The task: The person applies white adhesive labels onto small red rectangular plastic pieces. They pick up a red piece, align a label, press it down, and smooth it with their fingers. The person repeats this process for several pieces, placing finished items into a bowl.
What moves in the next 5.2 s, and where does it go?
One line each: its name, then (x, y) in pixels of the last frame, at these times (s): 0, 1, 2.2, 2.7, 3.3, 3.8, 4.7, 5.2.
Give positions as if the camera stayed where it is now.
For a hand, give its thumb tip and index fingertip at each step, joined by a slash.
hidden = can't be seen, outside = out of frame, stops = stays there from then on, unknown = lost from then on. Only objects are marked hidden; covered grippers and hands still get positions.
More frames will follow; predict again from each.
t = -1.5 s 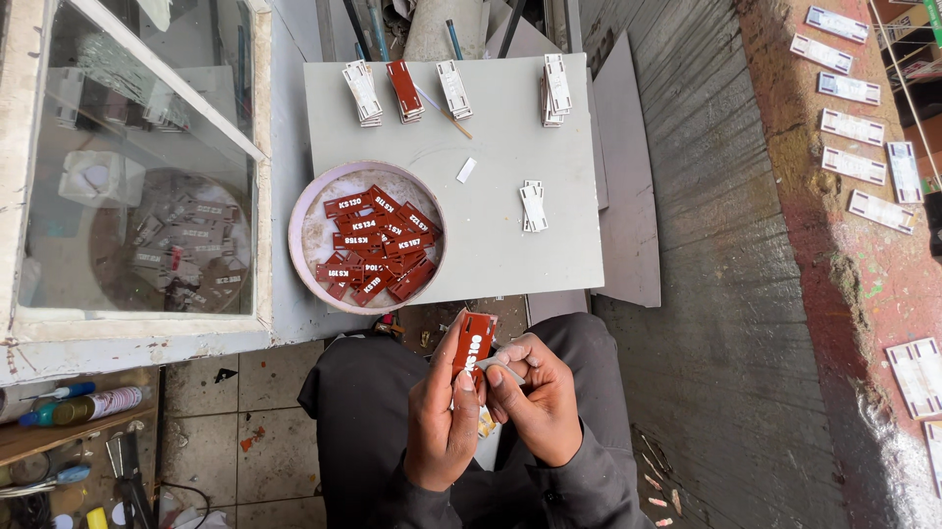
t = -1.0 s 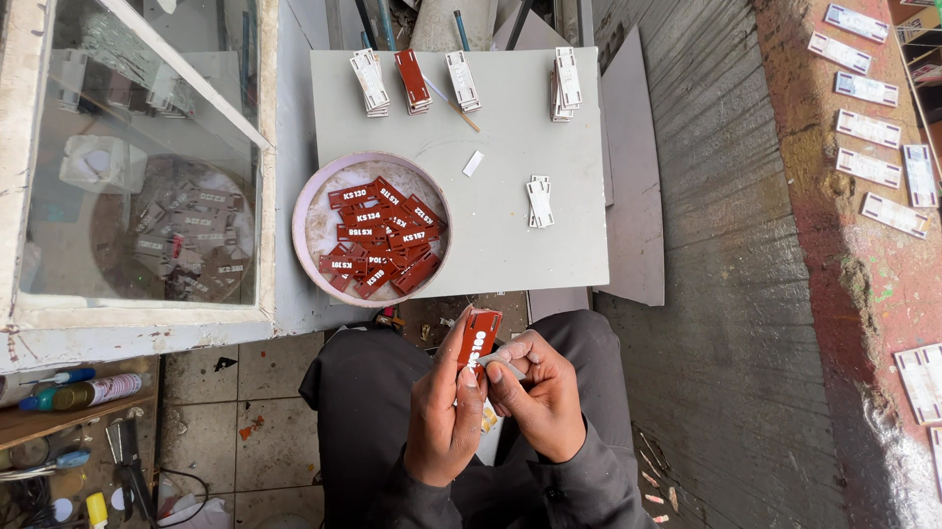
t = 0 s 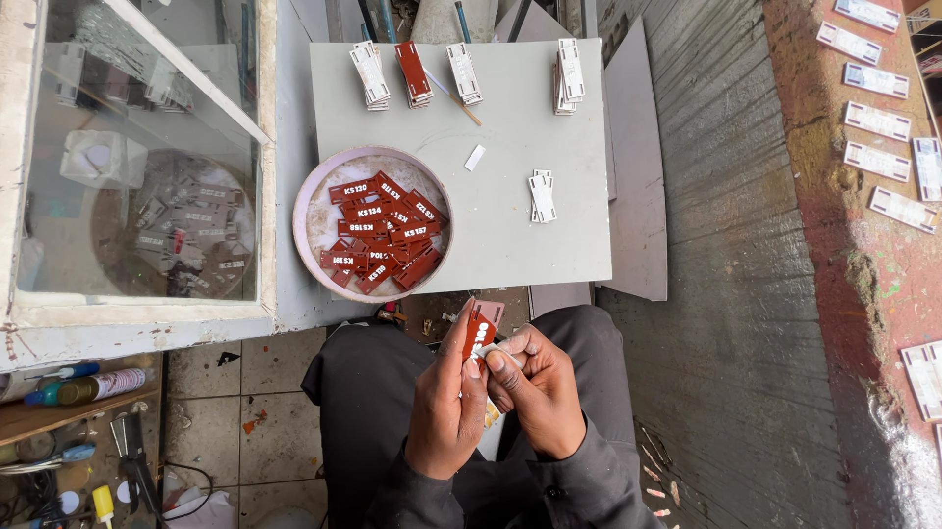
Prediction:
small metal blade: (502, 353) (502, 355) (514, 343) (531, 356) (511, 361) (515, 360) (513, 355) (510, 350)
right hand: (495, 357)/(500, 366) (495, 356)/(499, 357) (484, 360)/(495, 354) (487, 360)/(513, 334) (521, 378)/(524, 355) (521, 373)/(519, 357) (517, 367)/(515, 353) (514, 363)/(512, 350)

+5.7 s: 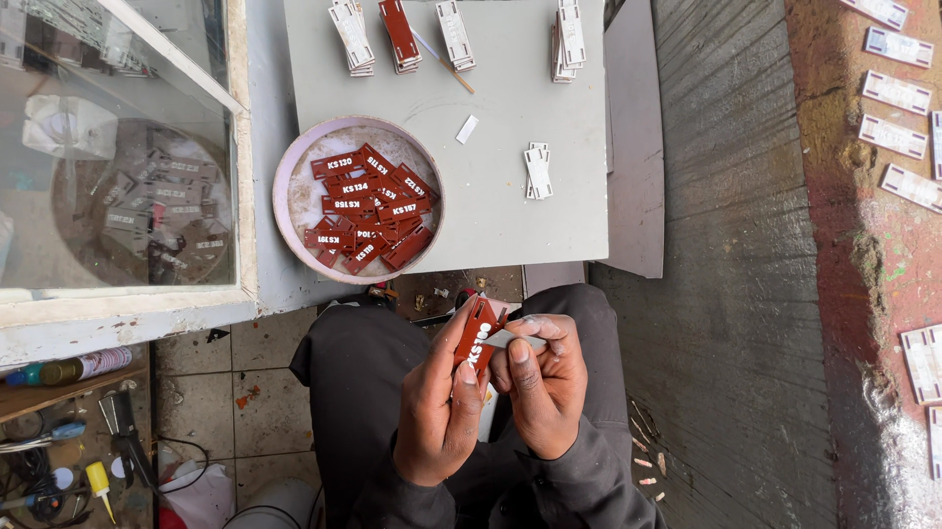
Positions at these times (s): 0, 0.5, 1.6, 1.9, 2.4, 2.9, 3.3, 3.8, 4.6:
red plastic tag marked KS 160: (478, 338) (485, 340) (496, 343) (498, 346) (499, 344) (505, 344) (503, 343) (494, 330) (488, 335)
small metal blade: (512, 341) (538, 341) (535, 337) (535, 337) (536, 336) (542, 338) (538, 335) (531, 328) (523, 327)
left hand: (465, 366)/(470, 305) (469, 368)/(475, 307) (483, 372)/(488, 310) (482, 375)/(484, 311) (483, 374)/(487, 312) (487, 374)/(489, 311) (486, 373)/(488, 311) (480, 361)/(483, 300) (475, 364)/(473, 303)
right hand: (522, 348)/(521, 334) (530, 344)/(536, 338) (528, 334)/(539, 326) (536, 339)/(546, 334) (536, 337)/(548, 333) (542, 340)/(553, 335) (539, 338)/(547, 333) (530, 326)/(537, 320) (521, 324)/(527, 323)

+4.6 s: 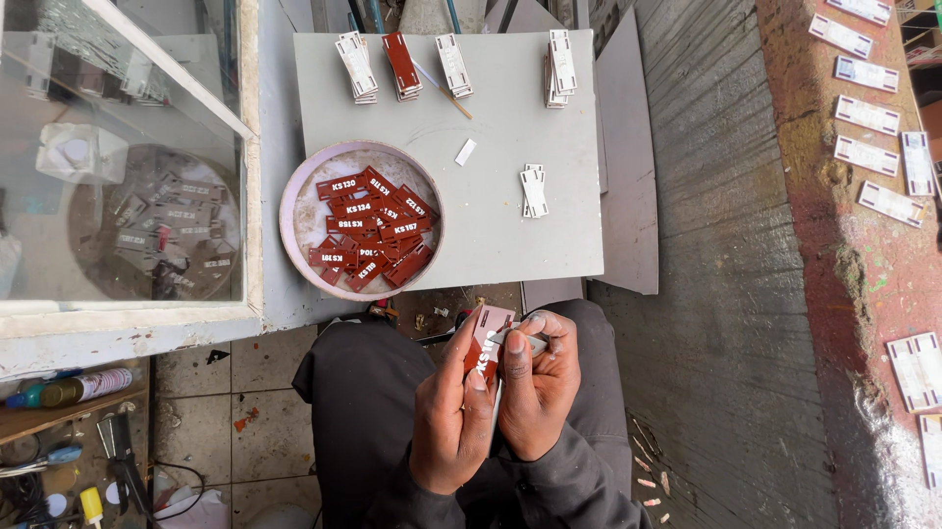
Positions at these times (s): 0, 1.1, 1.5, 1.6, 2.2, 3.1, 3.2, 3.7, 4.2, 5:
red plastic tag marked KS 160: (487, 347) (478, 365) (475, 362) (474, 358) (466, 349) (472, 355) (473, 355) (475, 359) (476, 370) (479, 345)
small metal blade: (521, 339) (517, 358) (515, 352) (514, 350) (518, 355) (524, 363) (523, 357) (513, 355) (530, 353) (542, 369)
left hand: (475, 375)/(473, 317) (465, 398)/(467, 337) (463, 393)/(467, 332) (462, 387)/(466, 328) (456, 375)/(458, 320) (462, 386)/(459, 330) (463, 386)/(458, 331) (466, 390)/(461, 333) (468, 388)/(474, 339) (493, 410)/(421, 328)
right hand: (519, 336)/(525, 335) (506, 357)/(512, 353) (503, 352)/(506, 347) (501, 347)/(506, 345) (521, 347)/(508, 337) (498, 353)/(501, 346) (486, 355)/(499, 336) (492, 356)/(492, 328) (507, 343)/(501, 344) (517, 340)/(510, 349)

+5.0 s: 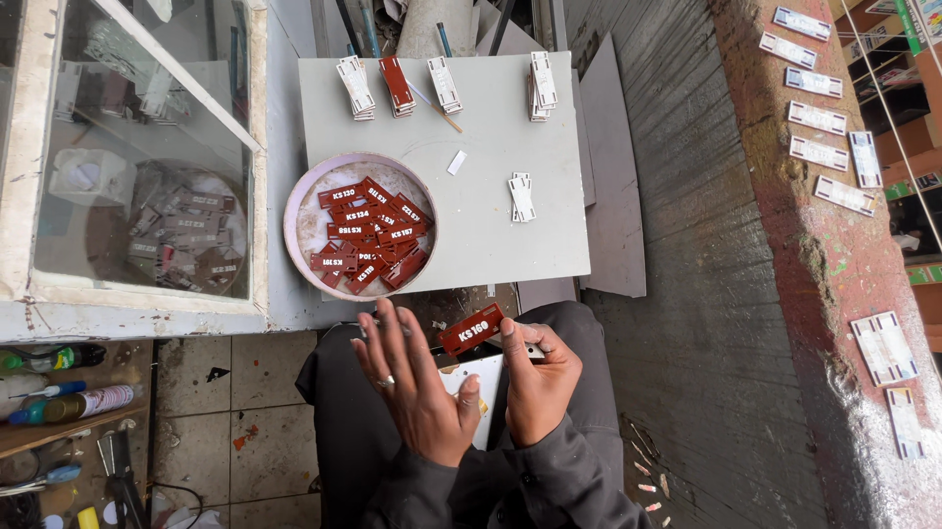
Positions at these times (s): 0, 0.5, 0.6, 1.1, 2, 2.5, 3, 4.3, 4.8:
red plastic tag marked KS 160: (473, 331) (482, 330) (486, 322) (485, 378) (436, 330) (449, 333) (463, 349) stops
small metal blade: (531, 351) (537, 356) (540, 353) (517, 346) (477, 332) (479, 344) (480, 353) (480, 344) (480, 343)
left hand: (485, 382)/(418, 311) (496, 362)/(460, 316) (502, 353)/(446, 302) (478, 406)/(464, 360) (443, 334)/(442, 335) (458, 339)/(457, 341) (461, 355)/(470, 349) stops
right hand: (508, 325)/(502, 334) (518, 330)/(513, 343) (524, 327)/(516, 344) (538, 372)/(530, 398) (479, 343)/(476, 338) (471, 335)/(474, 338) (486, 352)/(484, 354) (481, 343)/(476, 350) (478, 344)/(474, 351)

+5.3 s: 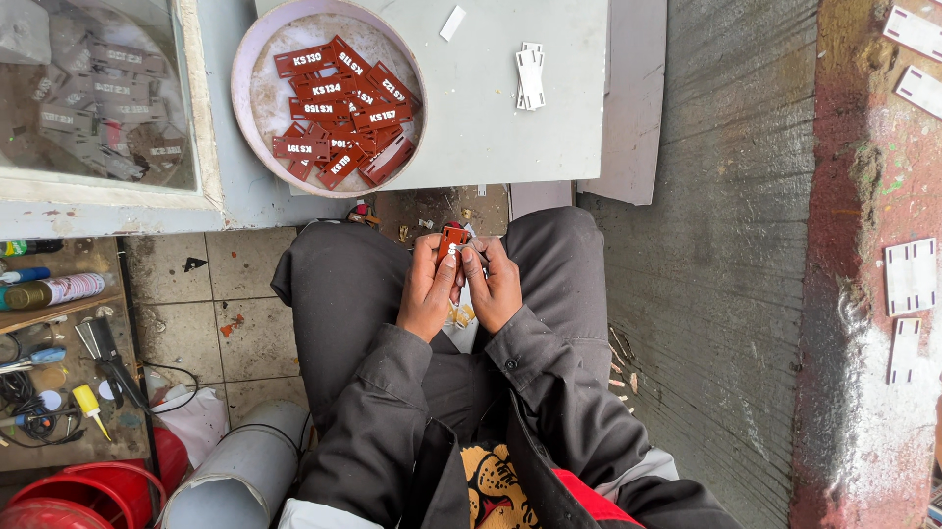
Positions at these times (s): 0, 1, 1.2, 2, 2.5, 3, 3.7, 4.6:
red plastic tag marked KS 160: (452, 248) (452, 250) (454, 249) (452, 249) (452, 250) (449, 247) (442, 249) (431, 247)
left hand: (449, 255)/(456, 246) (449, 256)/(456, 249) (449, 256)/(457, 247) (448, 255)/(455, 248) (447, 256)/(456, 249) (448, 255)/(454, 245) (439, 248)/(454, 250) (430, 237)/(442, 237)
right hand: (471, 249)/(465, 256) (467, 250)/(463, 257) (469, 249)/(464, 256) (465, 247)/(464, 254) (464, 248)/(465, 257) (463, 247)/(461, 257) (469, 243)/(471, 252) (487, 238)/(481, 221)

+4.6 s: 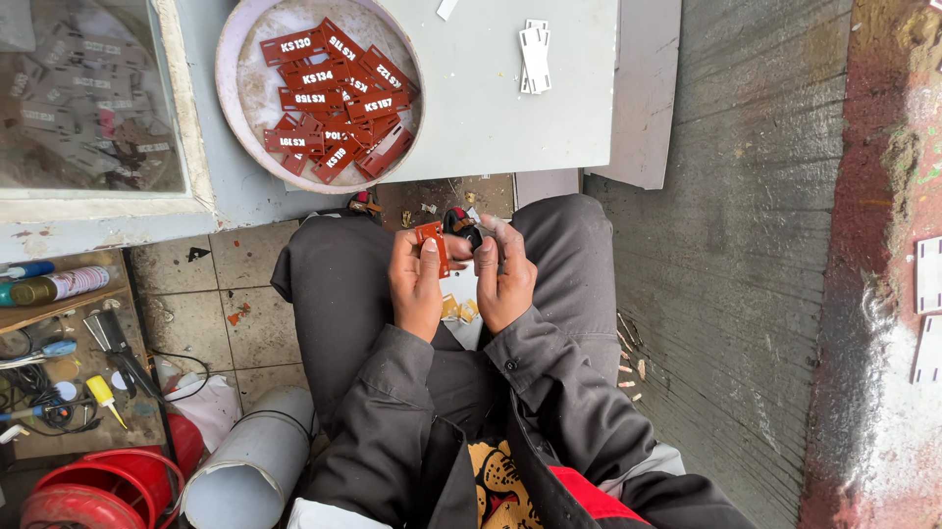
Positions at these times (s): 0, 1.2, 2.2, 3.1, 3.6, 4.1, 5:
red plastic tag marked KS 160: (433, 248) (438, 246) (443, 241) (441, 239) (312, 98) stops
white slotted plastic tag: (534, 57) (534, 57) (534, 57) (534, 57) (534, 57) (550, 66) (436, 238)
left hand: (432, 240)/(444, 238) (432, 246)/(429, 242) (398, 239)/(405, 218) (385, 224)/(404, 204) (423, 223)/(435, 219) (435, 225)/(441, 216) (459, 246)/(448, 237)
right hand: (491, 241)/(484, 223) (465, 241)/(466, 250) (469, 240)/(470, 252) (473, 234)/(472, 250) (458, 113)/(454, 118) (541, 94)/(564, 89) (499, 247)/(492, 231)

